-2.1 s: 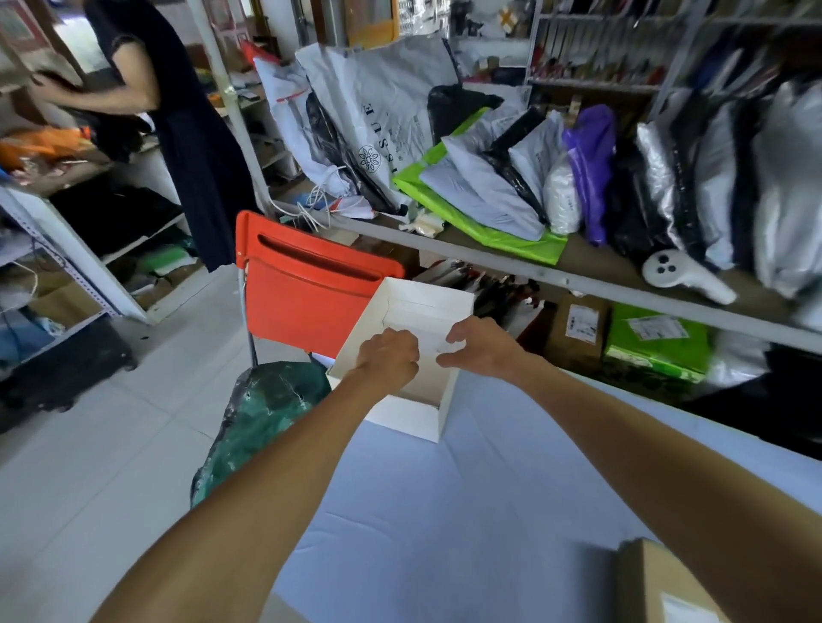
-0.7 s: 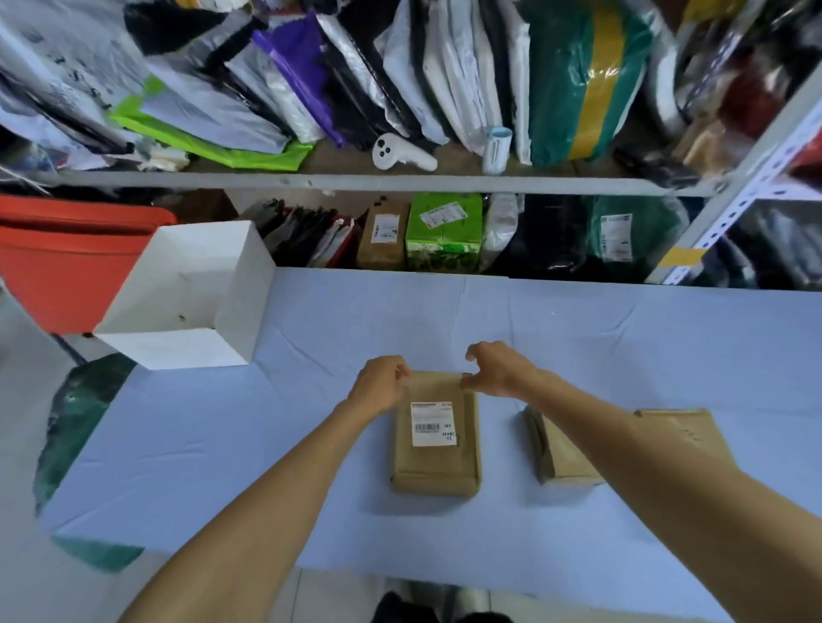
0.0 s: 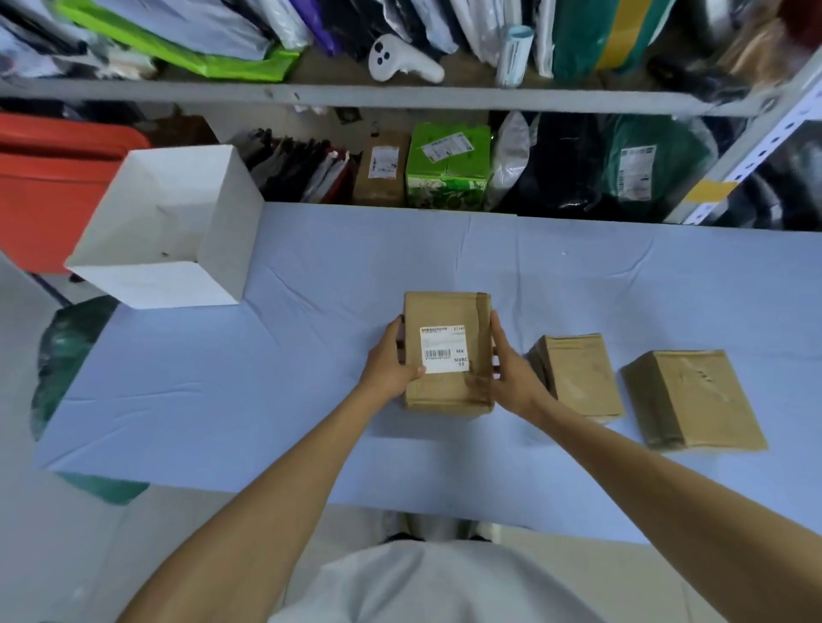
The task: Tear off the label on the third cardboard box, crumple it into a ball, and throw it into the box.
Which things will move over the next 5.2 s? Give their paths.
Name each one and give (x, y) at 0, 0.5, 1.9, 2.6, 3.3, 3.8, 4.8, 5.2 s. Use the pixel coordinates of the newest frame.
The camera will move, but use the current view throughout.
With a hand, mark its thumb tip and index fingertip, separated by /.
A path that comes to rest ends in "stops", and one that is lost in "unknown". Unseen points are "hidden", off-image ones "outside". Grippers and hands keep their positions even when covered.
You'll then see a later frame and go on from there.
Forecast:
long brown cardboard box: (447, 352) (453, 357) (453, 370) stops
left hand: (425, 370)/(404, 316) (429, 379)/(406, 325) (428, 382)/(434, 341) (427, 382)/(435, 345) (430, 379)/(428, 340) (434, 355)/(433, 339) (426, 341)/(425, 345) (432, 351)/(431, 340)
right hand: (471, 379)/(498, 308) (480, 391)/(502, 319) (480, 396)/(498, 329) stops

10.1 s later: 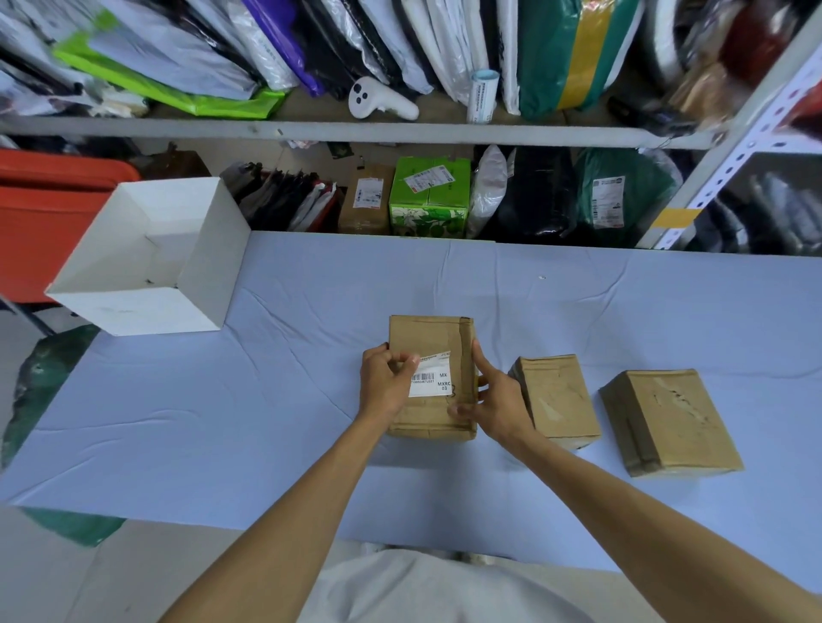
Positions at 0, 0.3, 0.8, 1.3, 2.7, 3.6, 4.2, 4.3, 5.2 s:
long brown cardboard box: (432, 376) (433, 375) (432, 375) (431, 375) (432, 374) (430, 375) (432, 377) (433, 377) (439, 392)
white barcode shipping label: (430, 375) (431, 374) (430, 374) (429, 373) (431, 372) (410, 352) (378, 310) (375, 310) (382, 326)
left hand: (413, 356)/(408, 361) (415, 354)/(410, 363) (414, 354)/(410, 366) (415, 355)/(412, 356) (416, 349)/(411, 354) (396, 345)/(385, 343) (410, 374)/(363, 321) (407, 380)/(359, 326) (411, 406)/(370, 342)
right hand: (452, 413)/(475, 338) (451, 410)/(476, 337) (454, 408)/(477, 337) (454, 409)/(474, 337) (454, 407)/(476, 336) (451, 406)/(473, 336) (451, 410)/(497, 338) (453, 412)/(494, 339) (444, 377)/(480, 339)

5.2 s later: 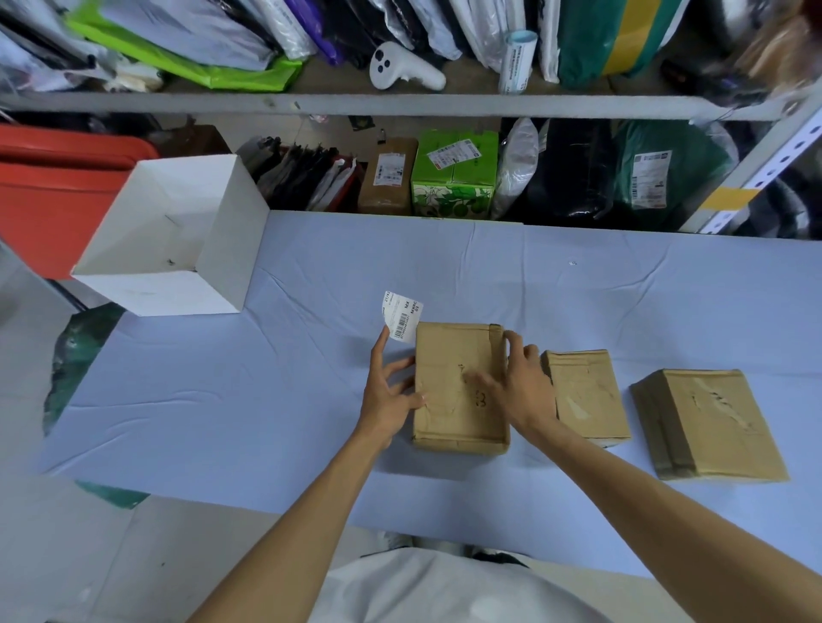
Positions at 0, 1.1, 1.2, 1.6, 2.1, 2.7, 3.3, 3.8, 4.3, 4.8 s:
white barcode shipping label: (402, 316) (393, 316) (394, 317) (396, 318) (393, 313) (421, 313) (446, 314) (446, 319) (454, 312) (464, 308)
left hand: (430, 399)/(390, 332) (422, 391)/(377, 329) (422, 392)/(377, 330) (421, 395)/(376, 330) (418, 388)/(375, 327) (408, 319)/(395, 303) (421, 307)/(419, 308) (431, 310)/(423, 309) (449, 296)/(445, 296) (466, 306)/(465, 297)
right hand: (465, 370)/(505, 332) (437, 395)/(499, 318) (434, 415)/(492, 315) (455, 369)/(481, 330) (492, 356)/(481, 319) (457, 343)/(455, 298) (470, 329)/(459, 306) (469, 326)/(459, 326) (445, 316)/(445, 303) (466, 311)/(463, 309)

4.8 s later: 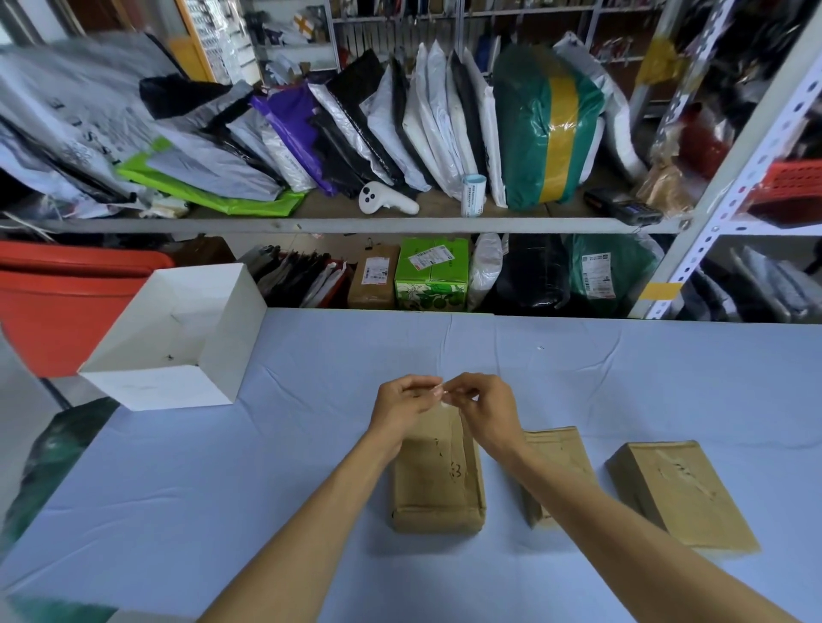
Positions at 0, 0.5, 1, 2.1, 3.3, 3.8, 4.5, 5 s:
white barcode shipping label: (441, 390) (446, 396) (448, 393) (453, 386) (403, 383) (288, 420) (172, 392) (158, 322)
left hand: (442, 389)/(442, 381) (444, 392)/(442, 387) (445, 387)/(446, 383) (457, 384)/(452, 379) (401, 383)/(397, 382) (283, 431)/(279, 426) (139, 420)/(141, 414) (122, 349)/(123, 347)
right hand: (443, 393)/(440, 392) (445, 389)/(444, 386) (449, 391)/(446, 387) (451, 379)/(450, 380) (407, 384)/(405, 370) (303, 424)/(294, 420) (165, 395)/(174, 391) (167, 327)/(169, 313)

